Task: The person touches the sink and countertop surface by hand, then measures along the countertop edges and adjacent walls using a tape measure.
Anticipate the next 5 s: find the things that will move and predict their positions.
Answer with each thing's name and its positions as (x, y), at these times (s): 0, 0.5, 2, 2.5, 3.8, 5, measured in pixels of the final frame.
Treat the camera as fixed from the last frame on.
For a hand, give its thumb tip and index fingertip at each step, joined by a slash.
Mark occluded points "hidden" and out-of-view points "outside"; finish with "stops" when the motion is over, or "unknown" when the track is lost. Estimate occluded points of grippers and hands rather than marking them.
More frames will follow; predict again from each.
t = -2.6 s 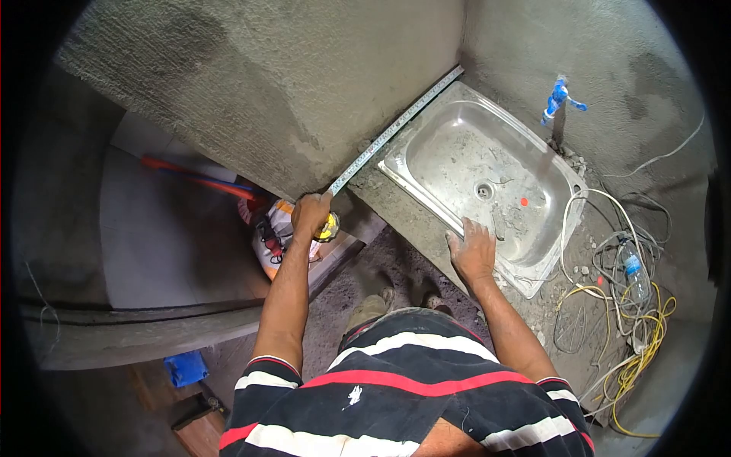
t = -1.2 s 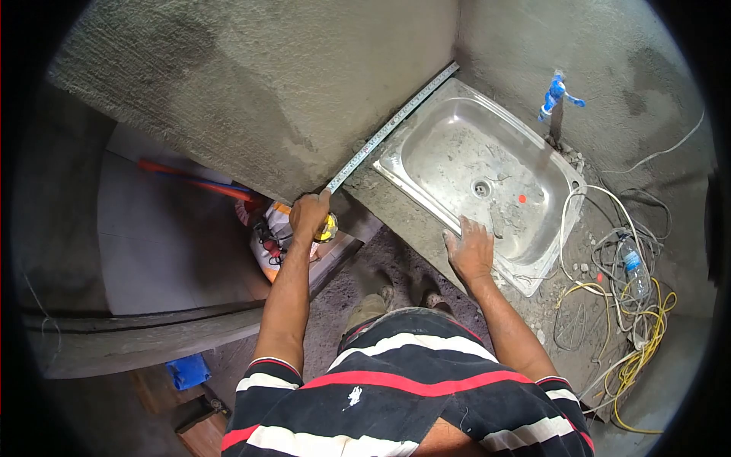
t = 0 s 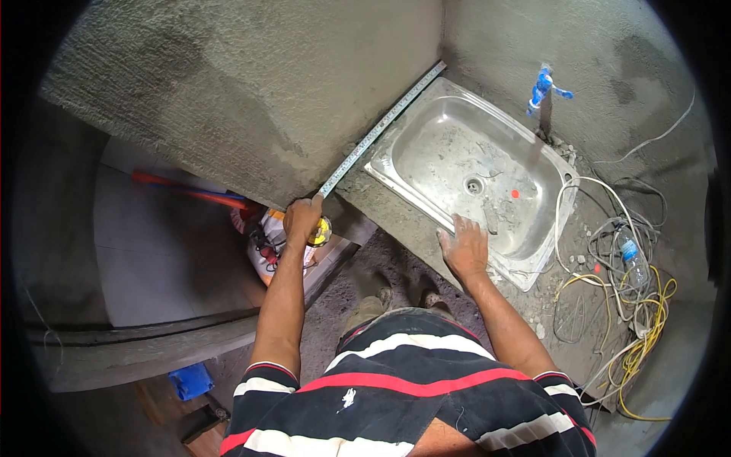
yellow and black tape measure: (320, 231) (319, 232) (320, 229) (320, 229) (470, 376) outside
left hand: (319, 194)/(313, 209) (319, 194)/(313, 208) (318, 194)/(313, 207) (318, 194)/(313, 207) (506, 355)/(496, 357) (599, 362)/(595, 355)
right hand: (441, 233)/(457, 215) (441, 233)/(457, 215) (442, 233)/(458, 215) (442, 233)/(458, 215) (470, 374)/(503, 357) outside

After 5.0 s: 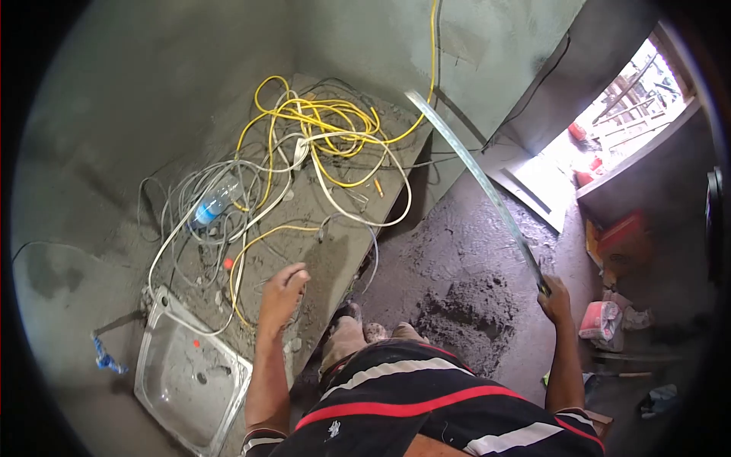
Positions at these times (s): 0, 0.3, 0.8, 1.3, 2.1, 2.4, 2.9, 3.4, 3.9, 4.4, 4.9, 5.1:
yellow and black tape measure: (546, 289) (555, 320) (517, 203) (460, 133) (448, 131) (448, 131) (448, 130) (449, 129) (476, 151) (473, 220) (471, 250) (471, 261)
left hand: (305, 275)/(305, 269) (284, 236)/(275, 229) (297, 235)/(273, 219) (297, 234)/(274, 219) (294, 235)/(274, 219) (294, 235)/(274, 220) (295, 235)/(274, 219) (294, 233)/(273, 218) (294, 233)/(273, 219) (296, 232)/(272, 221) (268, 285)/(234, 276) (221, 414)/(194, 429)
right hand: (543, 295)/(543, 277) (549, 321)/(553, 306) (513, 210)/(512, 199) (455, 141)/(457, 135) (443, 138)/(444, 133) (442, 140)/(443, 132) (445, 135)/(445, 131) (445, 135)/(446, 129) (473, 154)/(474, 148) (469, 215)/(462, 205) (466, 247)/(463, 240) (467, 276)/(461, 252)

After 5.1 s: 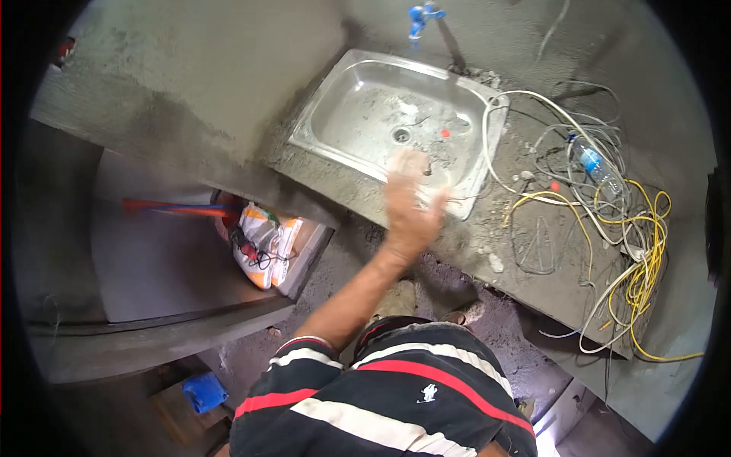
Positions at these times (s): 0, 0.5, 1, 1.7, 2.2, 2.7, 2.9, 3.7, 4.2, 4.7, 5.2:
yellow and black tape measure: (524, 408) (520, 308) (543, 270) stops
left hand: (444, 194)/(417, 152) (326, 174)/(320, 195) (326, 175)/(315, 197) (328, 172)/(327, 190) (329, 173)/(324, 193) (327, 173)/(325, 189) (327, 173)/(323, 192) stops
right hand: (514, 407)/(533, 398) (529, 296)/(553, 264) (554, 250)/(559, 238) (561, 263)/(567, 244) unknown

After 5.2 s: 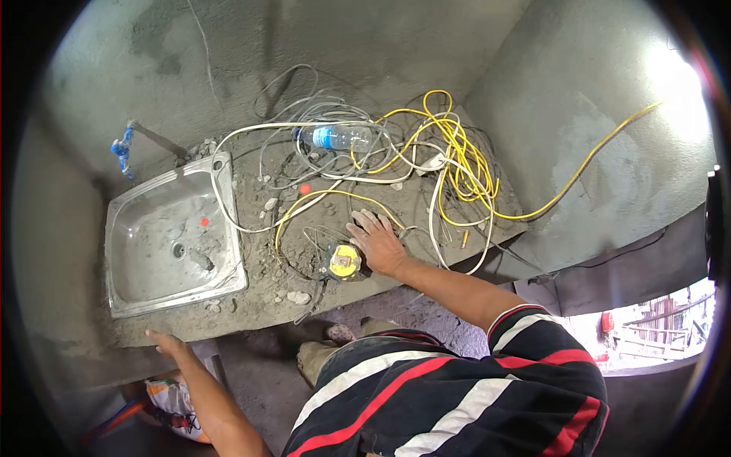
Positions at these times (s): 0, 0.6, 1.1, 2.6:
left hand: (146, 326)/(161, 343) (145, 326)/(160, 343) (145, 325)/(161, 343) (99, 309)/(112, 315)

